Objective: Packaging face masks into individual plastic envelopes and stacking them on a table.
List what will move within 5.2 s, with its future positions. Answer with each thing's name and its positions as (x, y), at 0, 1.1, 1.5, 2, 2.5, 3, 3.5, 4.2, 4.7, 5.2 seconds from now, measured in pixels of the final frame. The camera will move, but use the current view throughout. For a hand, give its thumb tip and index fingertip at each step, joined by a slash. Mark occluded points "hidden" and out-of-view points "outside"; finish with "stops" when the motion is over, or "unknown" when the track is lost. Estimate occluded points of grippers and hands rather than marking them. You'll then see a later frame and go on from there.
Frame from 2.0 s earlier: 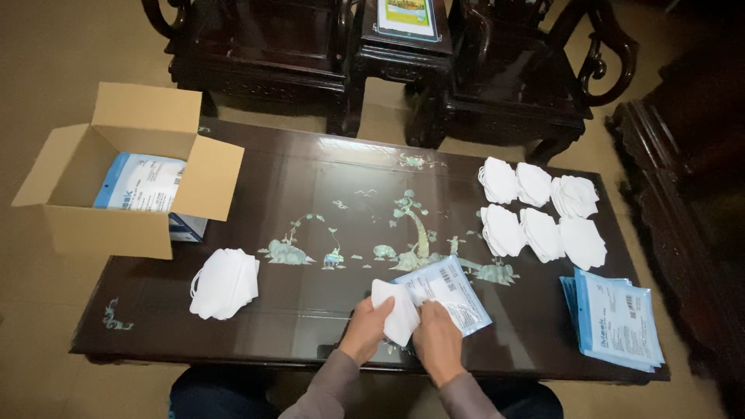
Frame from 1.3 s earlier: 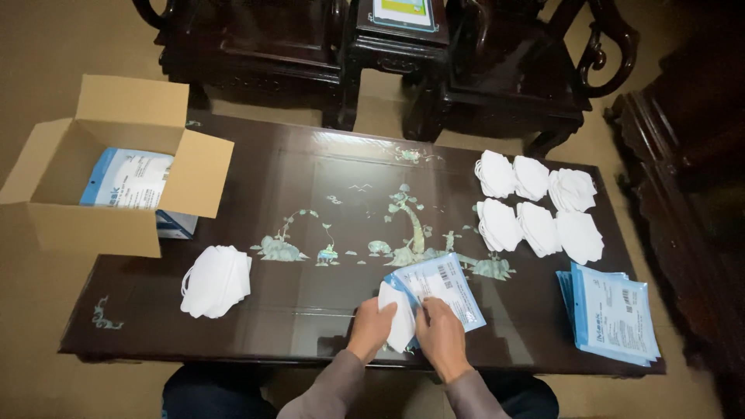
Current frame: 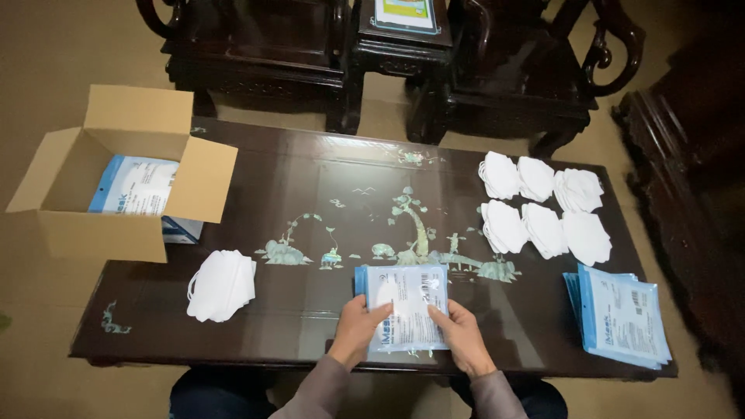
blue and clear plastic mask envelope: (403, 306) (411, 306) (500, 309) (504, 310) (504, 310) (504, 310) (504, 310) (504, 310) (506, 309) (453, 301)
white folded face mask: (219, 285) (219, 285) (219, 285) (219, 285) (225, 274) (371, 293) (376, 292) (362, 301) (366, 304) (404, 313)
left hand: (391, 307)/(386, 305) (376, 300)/(359, 271) (332, 296)/(316, 270) (242, 278)/(241, 265) (228, 286)/(218, 290) (357, 277)/(361, 275) (368, 301)/(368, 292) (364, 293)/(373, 289) (368, 296)/(375, 292) (403, 305)/(409, 309)
right hand: (430, 309)/(425, 304) (404, 316)/(408, 293) (495, 323)/(498, 296) (399, 311)/(406, 283) (400, 311)/(406, 286) (379, 304)/(381, 309) (383, 305)/(380, 301) (397, 301)/(402, 291) (470, 312)/(484, 307) (428, 321)/(432, 313)

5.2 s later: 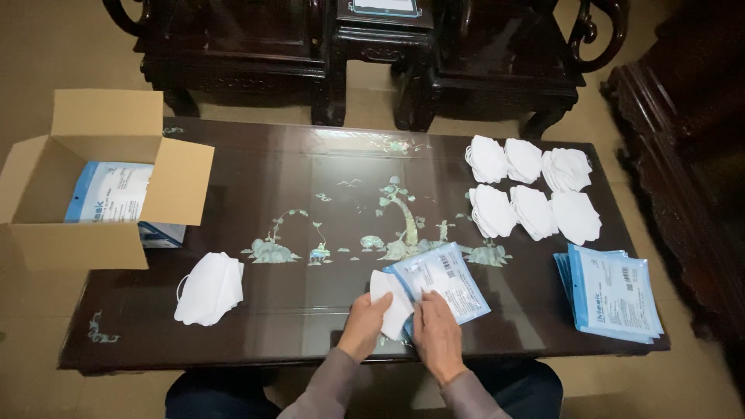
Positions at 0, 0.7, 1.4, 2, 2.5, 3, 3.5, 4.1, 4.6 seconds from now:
blue and clear plastic mask envelope: (440, 287) (420, 289) (393, 297) (391, 294) (444, 293) (491, 297) stops
white folded face mask: (208, 289) (208, 289) (208, 289) (208, 289) (208, 289) (208, 289) (208, 289) (213, 285) (256, 291)
left hand: (390, 295)/(397, 298) (390, 279)/(415, 281) (378, 289)/(376, 286) (372, 290)/(355, 266) (323, 293)/(313, 268) (323, 291)/(312, 266) (307, 288)/(304, 275) (208, 296)/(180, 289) (247, 296)/(244, 304)
right hand: (417, 308)/(421, 300) (400, 313)/(409, 320) (426, 294)/(425, 278) (379, 302)/(383, 274) (435, 298)/(441, 274) (468, 296)/(473, 275) (380, 299)/(386, 275) (382, 298)/(387, 276) (386, 286)/(392, 265)

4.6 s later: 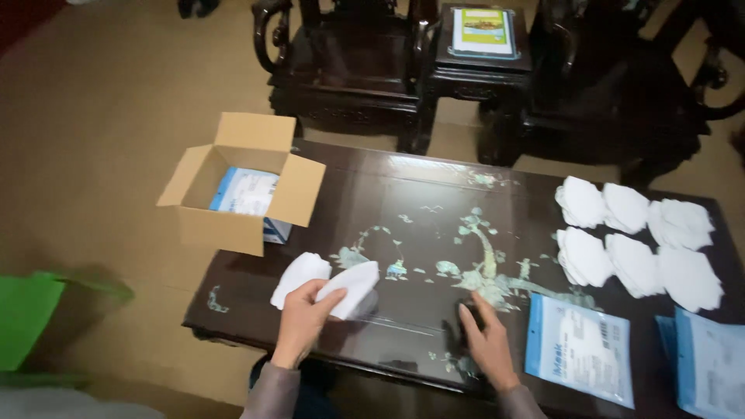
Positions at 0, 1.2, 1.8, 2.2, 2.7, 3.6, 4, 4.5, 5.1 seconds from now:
blue and clear plastic mask envelope: (580, 350) (580, 350) (580, 350) (582, 348) (520, 328) (500, 325) (472, 331) (468, 323) (466, 321)
white folded face mask: (349, 289) (430, 317) (428, 315) (431, 320) (466, 334) (477, 325) hidden hidden hidden
left hand: (342, 291)/(338, 298) (423, 298)/(425, 288) (428, 305)/(435, 300) (433, 310)/(440, 305) (468, 319)/(472, 324) (471, 301)/(495, 330) (463, 317)/(475, 319) (454, 314)/(452, 319) (452, 325)/(449, 298)
right hand: (463, 311)/(471, 293) (445, 316)/(445, 314) (490, 308)/(493, 303) (534, 338)/(560, 335) (488, 351)/(492, 344) (472, 343)/(479, 349) (516, 332)/(527, 321) (501, 325)/(498, 315) (456, 323)/(462, 298)

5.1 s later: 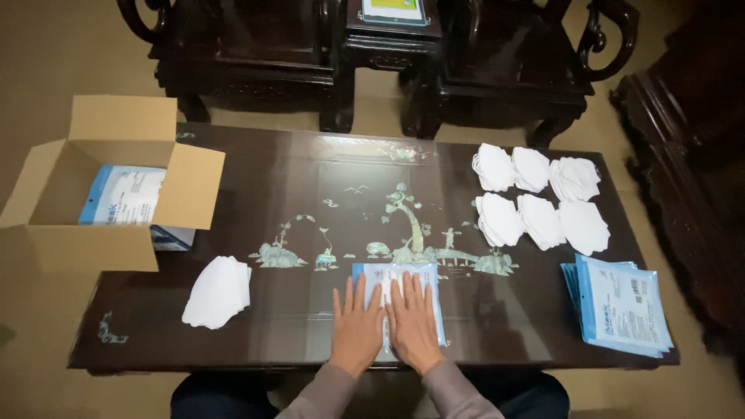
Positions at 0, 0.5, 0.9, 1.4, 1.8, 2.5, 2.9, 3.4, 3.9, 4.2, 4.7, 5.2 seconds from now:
blue and clear plastic mask envelope: (397, 305) (484, 302) (513, 309) (508, 311) (508, 311) (508, 311) (508, 311) (508, 311) (508, 311) (508, 311) (511, 309) (418, 291)
white folded face mask: (216, 292) (216, 292) (216, 292) (224, 286) (262, 280) (375, 304) (371, 279) (375, 304) (362, 301) (365, 302) stops
left hand: (385, 311)/(379, 284) (339, 298)/(326, 271) (338, 298)/(324, 272) (237, 292)/(202, 286) (255, 291)/(248, 286) (351, 295)/(342, 302) (368, 291)/(370, 292) (369, 308)/(370, 298) (362, 295)/(366, 294) (363, 295)/(366, 294) (364, 300)/(367, 298) (358, 298)/(362, 296)
right hand: (389, 308)/(392, 282) (481, 305)/(484, 282) (463, 301)/(467, 275) (400, 312)/(403, 286) (399, 308)/(408, 279) (384, 313)/(385, 277) (378, 290)/(377, 289) (392, 296)/(381, 292) (382, 297)/(383, 292) (470, 290)/(485, 279) (470, 307)/(486, 309) (390, 319)/(396, 302)

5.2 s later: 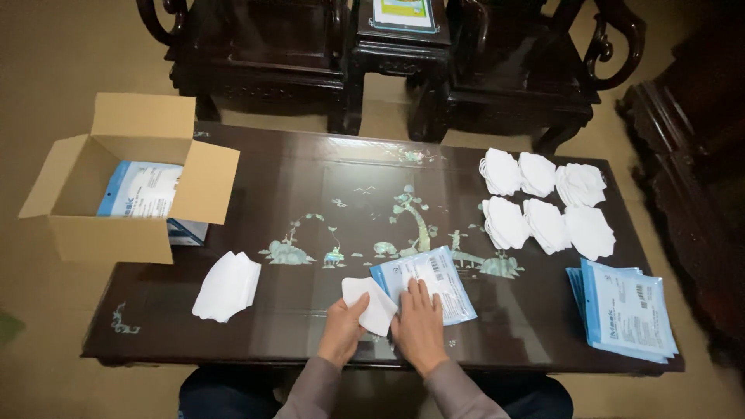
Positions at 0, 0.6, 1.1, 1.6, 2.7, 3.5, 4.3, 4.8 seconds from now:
blue and clear plastic mask envelope: (425, 290) (425, 290) (423, 290) (425, 287) (401, 296) (393, 298) (474, 301) (515, 308)
white folded face mask: (370, 304) (372, 301) (370, 301) (386, 298) hidden hidden hidden hidden
left hand: (366, 295)/(370, 294) (373, 296)/(373, 302) (372, 297)/(371, 301) (382, 292)/(376, 305) (395, 288)/(408, 296) (380, 293)/(379, 289) (351, 300)/(340, 272) (352, 298)/(339, 273)
right hand: (397, 317)/(403, 300) (400, 310)/(404, 294) (397, 306)/(400, 301) (404, 303)/(409, 310) (377, 327)/(378, 320) (426, 292)/(447, 270) (469, 318)/(470, 284) (445, 304)/(450, 279)

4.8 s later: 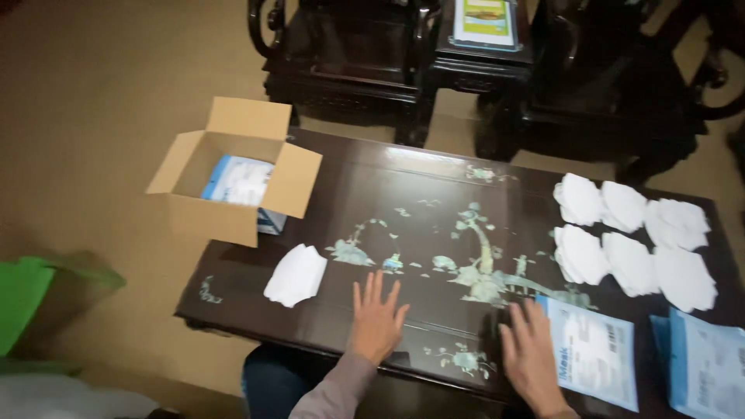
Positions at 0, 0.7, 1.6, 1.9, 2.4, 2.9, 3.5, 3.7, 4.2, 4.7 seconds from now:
white folded face mask: (294, 275) (299, 271) (436, 287) (443, 287) (445, 286) (444, 289) (445, 295) (439, 321) (428, 312) (416, 312)
left hand: (407, 307)/(398, 281) (303, 278)/(275, 257) (429, 300)/(422, 300) (440, 312)/(433, 305) (433, 299)/(431, 307) (434, 304)/(431, 299) (436, 312)/(438, 308) (431, 321)/(433, 314) (432, 305)/(436, 304) (417, 303)/(419, 302)
right hand: (502, 331)/(512, 306) (457, 326)/(467, 302) (443, 299)/(441, 307) (446, 300)/(445, 307) (450, 301)/(448, 309) (452, 311)/(448, 308) (448, 318)/(443, 311) (464, 322)/(457, 315) (445, 312)/(445, 311) (540, 342)/(560, 343)

